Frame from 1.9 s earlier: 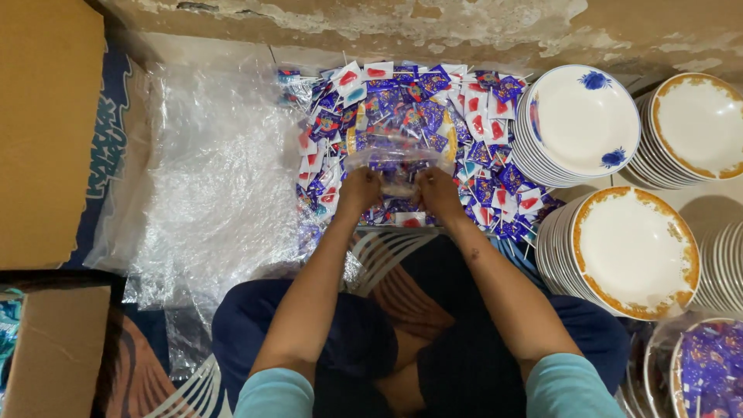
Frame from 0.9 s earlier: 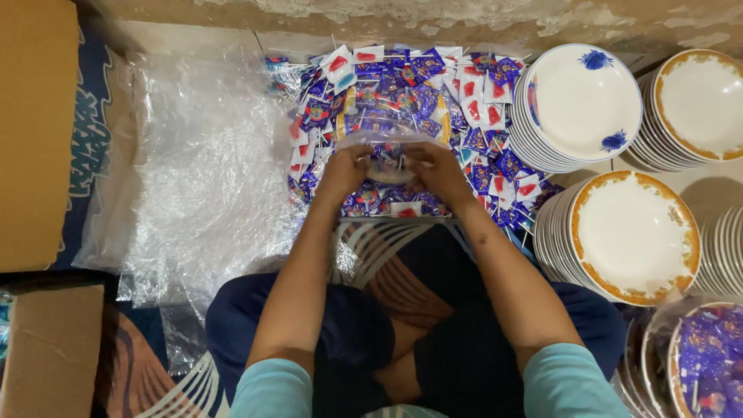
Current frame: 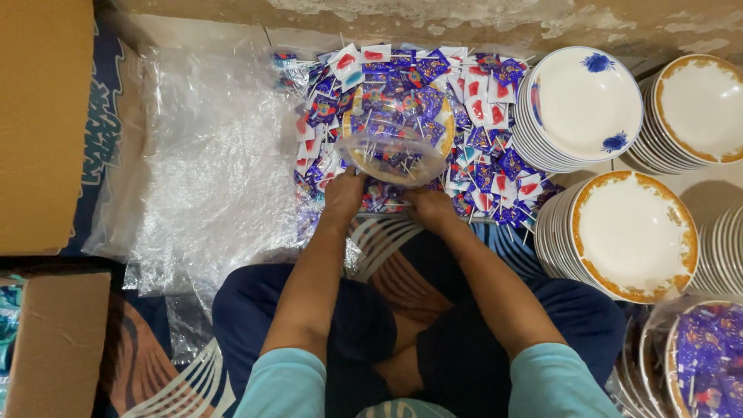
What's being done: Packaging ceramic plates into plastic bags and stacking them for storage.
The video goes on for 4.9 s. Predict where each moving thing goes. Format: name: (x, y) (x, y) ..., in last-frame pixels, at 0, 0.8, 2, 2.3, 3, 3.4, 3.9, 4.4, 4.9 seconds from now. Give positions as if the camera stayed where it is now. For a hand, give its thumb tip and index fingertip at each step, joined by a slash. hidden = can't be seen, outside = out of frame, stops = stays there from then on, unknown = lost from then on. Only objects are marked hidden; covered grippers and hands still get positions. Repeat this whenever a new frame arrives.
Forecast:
left hand: (359, 187)/(368, 180) (378, 174)/(376, 173) (379, 157)/(377, 157) (378, 154)/(381, 149) (363, 196)/(352, 178) (364, 195)/(373, 194) (386, 200)/(383, 196) (350, 203)/(348, 198) (351, 204)/(347, 196)
right hand: (406, 208)/(403, 198) (421, 174)/(423, 168) (420, 156)/(425, 160) (415, 164)/(407, 139) (426, 196)/(428, 187) (422, 194)/(420, 190) (432, 198)/(434, 193) (428, 212)/(421, 202) (403, 208)/(401, 195)

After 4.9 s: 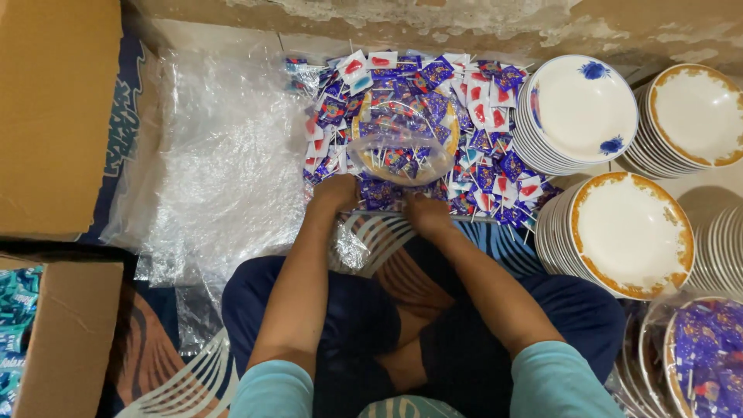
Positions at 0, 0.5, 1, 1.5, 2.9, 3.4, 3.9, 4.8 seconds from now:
left hand: (357, 203)/(353, 196) (361, 190)/(361, 192) (381, 170)/(381, 171) (391, 169)/(390, 170) (352, 179)/(354, 178) (364, 185)/(369, 186) (387, 164)/(388, 165) (345, 178)/(354, 172)
right hand: (408, 208)/(406, 197) (418, 189)/(422, 187) (417, 180)/(421, 171) (415, 160)/(415, 163) (441, 186)/(442, 188) (462, 191)/(455, 191) (421, 173)/(420, 179) (442, 180)/(434, 185)

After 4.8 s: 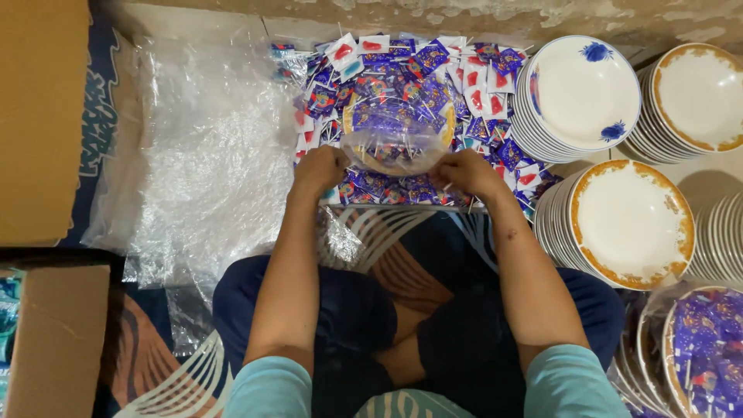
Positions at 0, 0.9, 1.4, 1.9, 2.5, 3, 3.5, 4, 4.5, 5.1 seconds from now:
left hand: (337, 172)/(346, 166) (344, 187)/(348, 187) (345, 190)/(348, 189) (348, 195)/(347, 192) (374, 164)/(374, 162) (381, 158)/(377, 158) (371, 150)/(369, 149) (382, 156)/(379, 150) (374, 149)/(373, 144) (355, 184)/(357, 182)
right hand: (438, 173)/(430, 178) (429, 176)/(440, 178) (425, 179)/(437, 175) (425, 195)/(426, 186) (407, 152)/(408, 158) (408, 145)/(413, 141) (430, 138)/(426, 141) (429, 142)/(430, 138) (428, 146)/(436, 150) (427, 196)/(409, 181)

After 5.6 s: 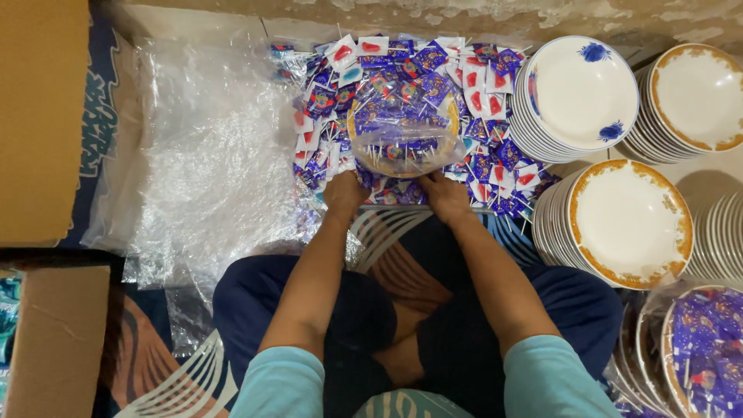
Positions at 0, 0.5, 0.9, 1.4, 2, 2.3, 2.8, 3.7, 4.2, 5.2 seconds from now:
left hand: (368, 192)/(356, 188) (366, 192)/(359, 188) (362, 187)/(357, 188) (350, 180)/(347, 181) (389, 162)/(386, 165) (379, 140)/(377, 139) (380, 169)/(384, 163) (346, 167)/(340, 162) (352, 163)/(343, 167) (371, 152)/(374, 159)
right hand: (427, 188)/(419, 182) (431, 191)/(433, 187) (438, 191)/(434, 186) (428, 185)/(426, 187) (425, 156)/(423, 153) (420, 148)/(417, 155) (433, 177)/(425, 177) (451, 195)/(448, 191) (444, 176)/(448, 174) (426, 162)/(428, 164)

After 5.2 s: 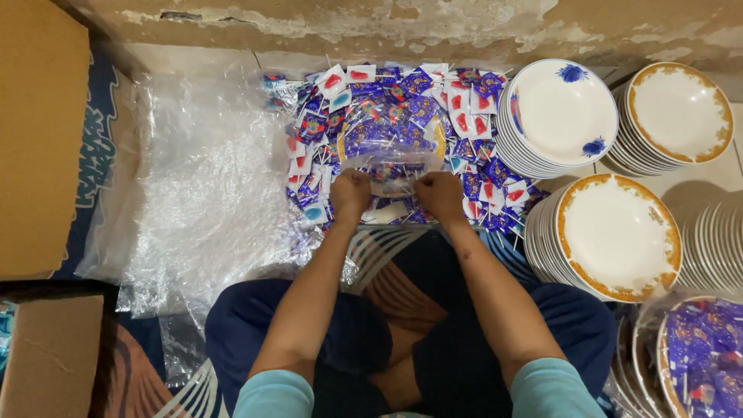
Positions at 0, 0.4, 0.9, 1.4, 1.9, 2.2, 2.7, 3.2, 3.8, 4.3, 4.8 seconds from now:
left hand: (360, 176)/(364, 183) (365, 155)/(363, 163) (347, 195)/(350, 195) (346, 190)/(334, 169) (337, 189)/(337, 184) (346, 192)/(341, 192) (359, 189)/(370, 190) (381, 176)/(374, 177) (375, 155)/(370, 159) (364, 174)/(350, 152) (367, 165)/(360, 164)
right hand: (414, 184)/(417, 186) (414, 163)/(415, 161) (418, 213)/(422, 219) (413, 208)/(410, 204) (422, 216)/(419, 206) (414, 209)/(412, 203) (432, 205)/(431, 208) (399, 174)/(403, 173) (403, 165)/(407, 163) (407, 172)/(436, 153) (444, 154)/(446, 151)

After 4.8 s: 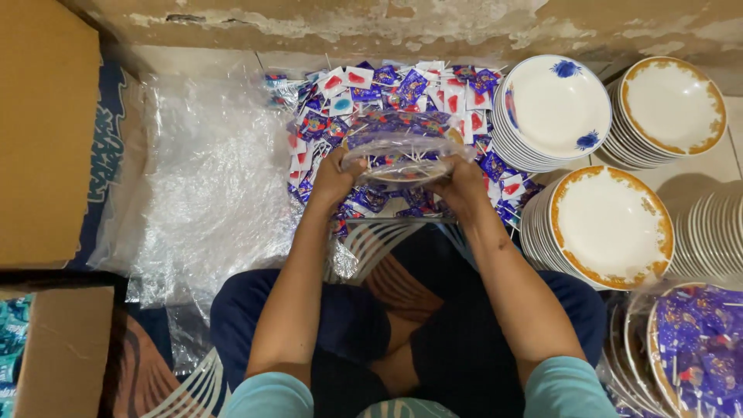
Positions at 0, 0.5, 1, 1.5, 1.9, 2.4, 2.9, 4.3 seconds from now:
gold-rimmed plate of lollipops: (399, 149) (407, 163) (383, 150) (383, 146) (390, 154) (375, 146) (422, 162) (417, 184)
clear plastic bag: (402, 154) (409, 179) (400, 172) (398, 174) (406, 189) (397, 185) (422, 164) (416, 184)
left hand: (364, 164)/(358, 164) (334, 142)/(364, 148) (322, 163)/(323, 159) (326, 158)/(327, 157) (332, 162)/(331, 159) (323, 160)/(314, 157) (366, 162)/(365, 147) (343, 166)/(371, 164)
right hand: (440, 153)/(443, 151) (461, 186)/(466, 159) (484, 181)/(483, 162) (398, 232)/(401, 200) (381, 244)/(395, 253) (453, 240)/(436, 226) (447, 170)/(422, 159) (489, 185)/(459, 175)

